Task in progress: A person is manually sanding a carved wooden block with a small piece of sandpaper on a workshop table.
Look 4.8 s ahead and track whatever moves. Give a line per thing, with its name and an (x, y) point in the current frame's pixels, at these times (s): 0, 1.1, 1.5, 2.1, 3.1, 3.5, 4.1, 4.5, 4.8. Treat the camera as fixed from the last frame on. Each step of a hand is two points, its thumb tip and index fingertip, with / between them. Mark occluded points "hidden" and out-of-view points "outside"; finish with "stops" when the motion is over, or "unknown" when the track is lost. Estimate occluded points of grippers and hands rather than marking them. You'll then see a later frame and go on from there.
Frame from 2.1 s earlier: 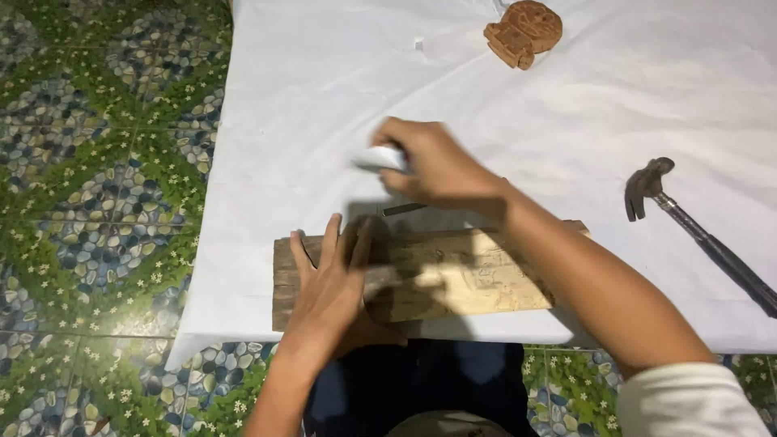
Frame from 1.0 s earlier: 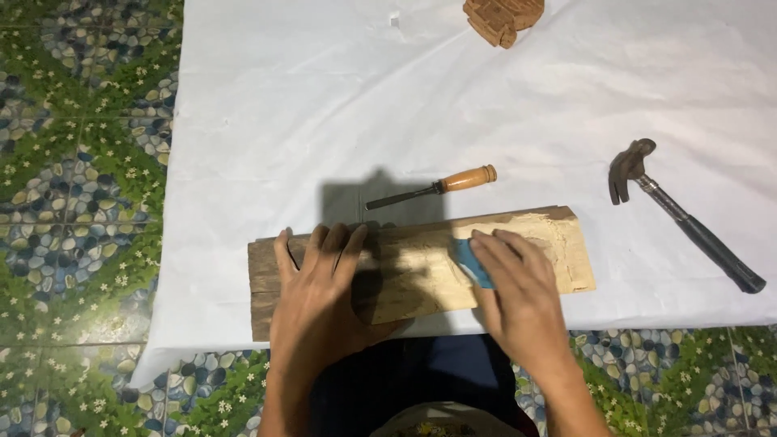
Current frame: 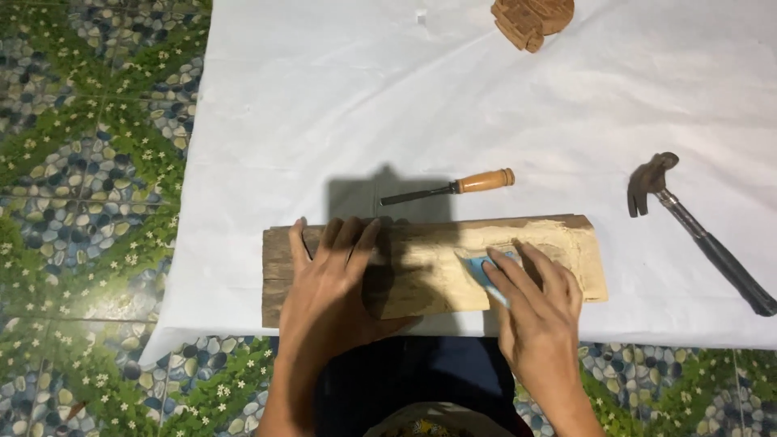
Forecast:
blue and white sandpaper piece: (483, 272) (458, 278) (461, 271) (460, 291) (494, 310) (508, 315) (528, 307) (511, 312) (513, 315)
left hand: (412, 321)/(381, 227) (416, 322)/(377, 224) (416, 320)/(375, 224) (419, 317)/(374, 226) (417, 326)/(382, 233) (418, 323)/(385, 230) (415, 324)/(389, 241) stops
right hand: (490, 295)/(487, 264) (454, 295)/(466, 287) (464, 286)/(474, 293) (471, 310)/(469, 291) (504, 326)/(504, 308) (508, 336)/(508, 314) (538, 322)/(534, 308) (508, 335)/(513, 311) (510, 341)/(514, 313)

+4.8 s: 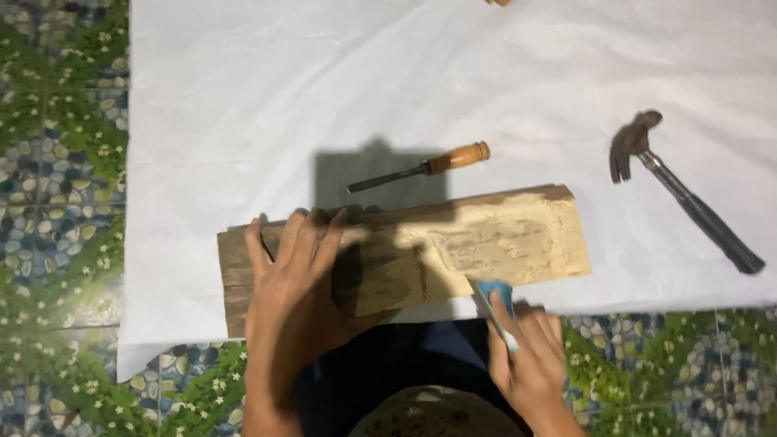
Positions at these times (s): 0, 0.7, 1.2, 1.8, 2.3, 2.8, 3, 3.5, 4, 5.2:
blue and white sandpaper piece: (494, 297) (530, 306) (536, 278) (544, 278) (587, 298) (567, 278) (589, 282) (582, 299) (549, 300) (540, 269)
carved wooden block: (404, 259) (404, 259) (404, 259) (404, 259) (404, 259) (404, 259) (401, 262) (412, 270) (405, 293) (400, 298)
left hand: (393, 314)/(354, 230) (394, 319)/(352, 229) (394, 316)/(347, 220) (391, 317)/(345, 223) (382, 316)/(349, 216) (392, 312)/(354, 225) (393, 310)/(355, 230) (296, 284)/(352, 221) (292, 315)/(352, 248) (366, 349)/(356, 245)
right hand: (493, 324)/(495, 296) (532, 332)/(528, 335) (529, 308)/(533, 277) (538, 304)/(544, 279) (587, 321)/(580, 321) (565, 305)/(562, 271) (582, 303)/(579, 305) (585, 320)/(577, 314) (563, 327)/(563, 298) (549, 302)/(551, 265)

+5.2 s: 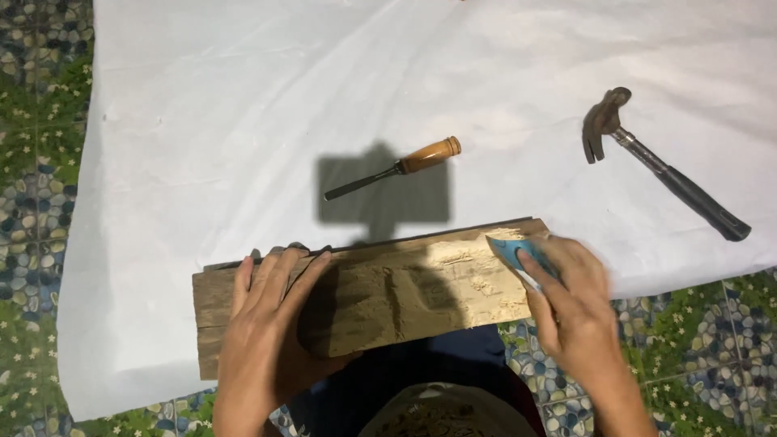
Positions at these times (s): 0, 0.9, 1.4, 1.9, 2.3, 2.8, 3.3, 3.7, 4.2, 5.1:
blue and white sandpaper piece: (516, 256) (518, 239) (500, 236) (426, 267) (489, 272) (513, 214) (510, 274) (404, 327) (378, 286) (402, 340)
left hand: (351, 352)/(327, 251) (357, 355)/(331, 253) (360, 349)/(329, 253) (359, 350)/(323, 254) (359, 349)/(323, 252) (356, 339)/(322, 247) (363, 341)/(311, 248) (367, 344)/(313, 251) (364, 336)/(313, 249) (268, 295)/(314, 255)
right hand: (529, 288)/(524, 251) (524, 269)/(509, 244) (522, 270)/(511, 246) (446, 303)/(431, 272) (498, 293)/(484, 269) (522, 246)/(515, 220) (516, 296)/(515, 274) (406, 334)/(408, 328) (390, 319)/(378, 288) (419, 351)/(408, 330)

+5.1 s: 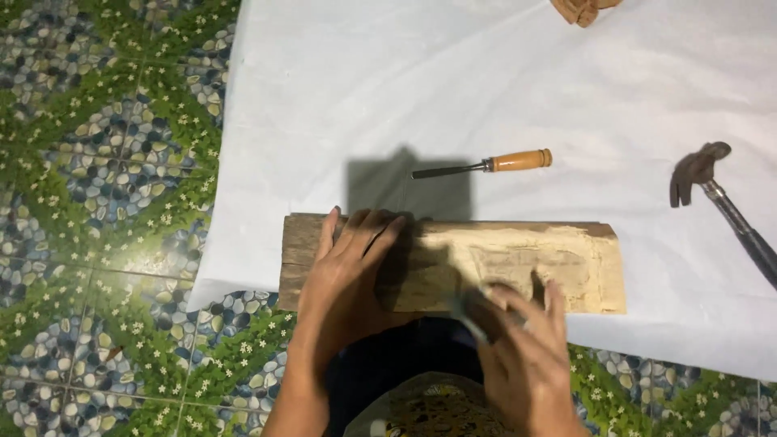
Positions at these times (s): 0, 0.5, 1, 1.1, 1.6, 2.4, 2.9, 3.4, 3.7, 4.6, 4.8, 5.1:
blue and white sandpaper piece: (465, 313) (441, 264) (452, 313) (477, 287) (456, 278) (503, 319) (515, 323) (492, 330) (489, 327) (555, 320) (575, 304) (598, 320)
left hand: (343, 245)/(398, 218) (434, 309)/(403, 211) (424, 311)/(403, 217) (412, 305)/(406, 218) (352, 240)/(403, 221) (357, 261)/(404, 215) (362, 253)/(400, 220) (349, 254)/(399, 217) (351, 252)/(400, 223) (328, 261)/(398, 224) (343, 263)/(398, 222) (340, 256)/(395, 225)
right hand: (476, 329)/(477, 304) (445, 299)/(461, 255) (471, 343)/(467, 309) (500, 304)/(502, 284) (479, 305)/(471, 274) (526, 348)/(524, 322) (536, 329)/(527, 318) (509, 365)/(512, 331) (518, 345)/(513, 319) (574, 349)/(574, 324) (595, 332)/(591, 309) (610, 336)/(620, 323)

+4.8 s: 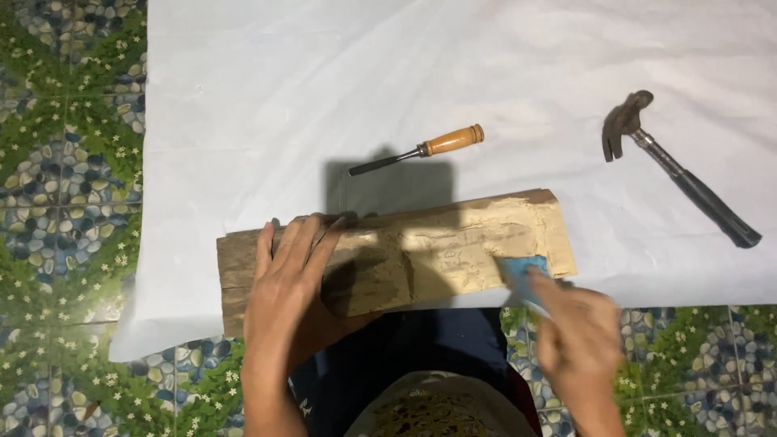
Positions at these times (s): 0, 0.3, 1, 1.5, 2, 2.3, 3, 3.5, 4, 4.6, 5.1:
blue and white sandpaper piece: (523, 277) (546, 288) (533, 273) (580, 281) (550, 286) (547, 280) (598, 285) (537, 235) (533, 278) (532, 233) (533, 263)
left hand: (291, 280)/(335, 228) (285, 273)/(333, 232) (292, 277)/(332, 224) (307, 267)/(339, 225) (307, 267)/(338, 224) (289, 269)/(336, 224) (298, 276)/(338, 226) (292, 273)/(338, 225) (288, 265)/(339, 223) (293, 276)/(338, 226) (310, 275)/(340, 224)
right hand: (547, 300)/(536, 278) (561, 301)/(564, 287) (549, 300)/(543, 275) (587, 301)/(587, 270) (558, 310)/(550, 279) (557, 312)/(553, 271) (604, 297)/(598, 299) (538, 257)/(526, 227) (557, 317)/(548, 276) (551, 262)/(540, 231) (558, 297)/(543, 262)

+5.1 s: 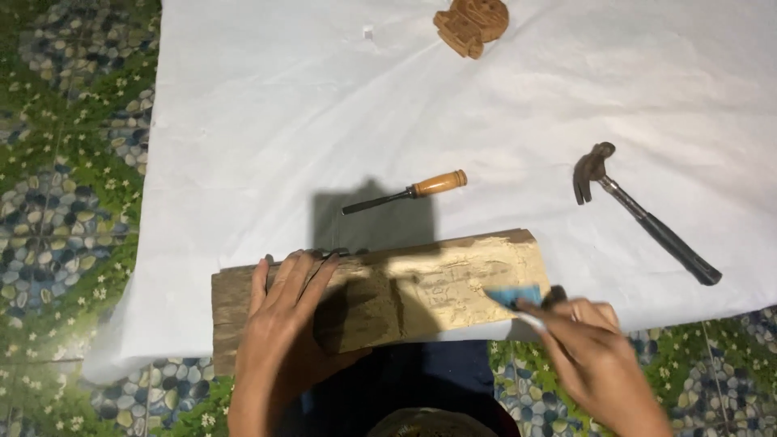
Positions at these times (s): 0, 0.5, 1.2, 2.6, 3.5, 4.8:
blue and white sandpaper piece: (515, 301) (544, 297) (545, 300) (506, 263) (431, 283) (394, 272)
left hand: (300, 312)/(332, 262) (267, 310)/(331, 261) (361, 348)/(333, 258) (346, 334)/(331, 257) (353, 327)/(328, 255) (369, 341)/(324, 254)
right hand: (539, 335)/(524, 301) (565, 315)/(550, 295) (565, 318)/(551, 301) (536, 281)/(518, 260) (464, 305)/(439, 283) (410, 309)/(390, 288)

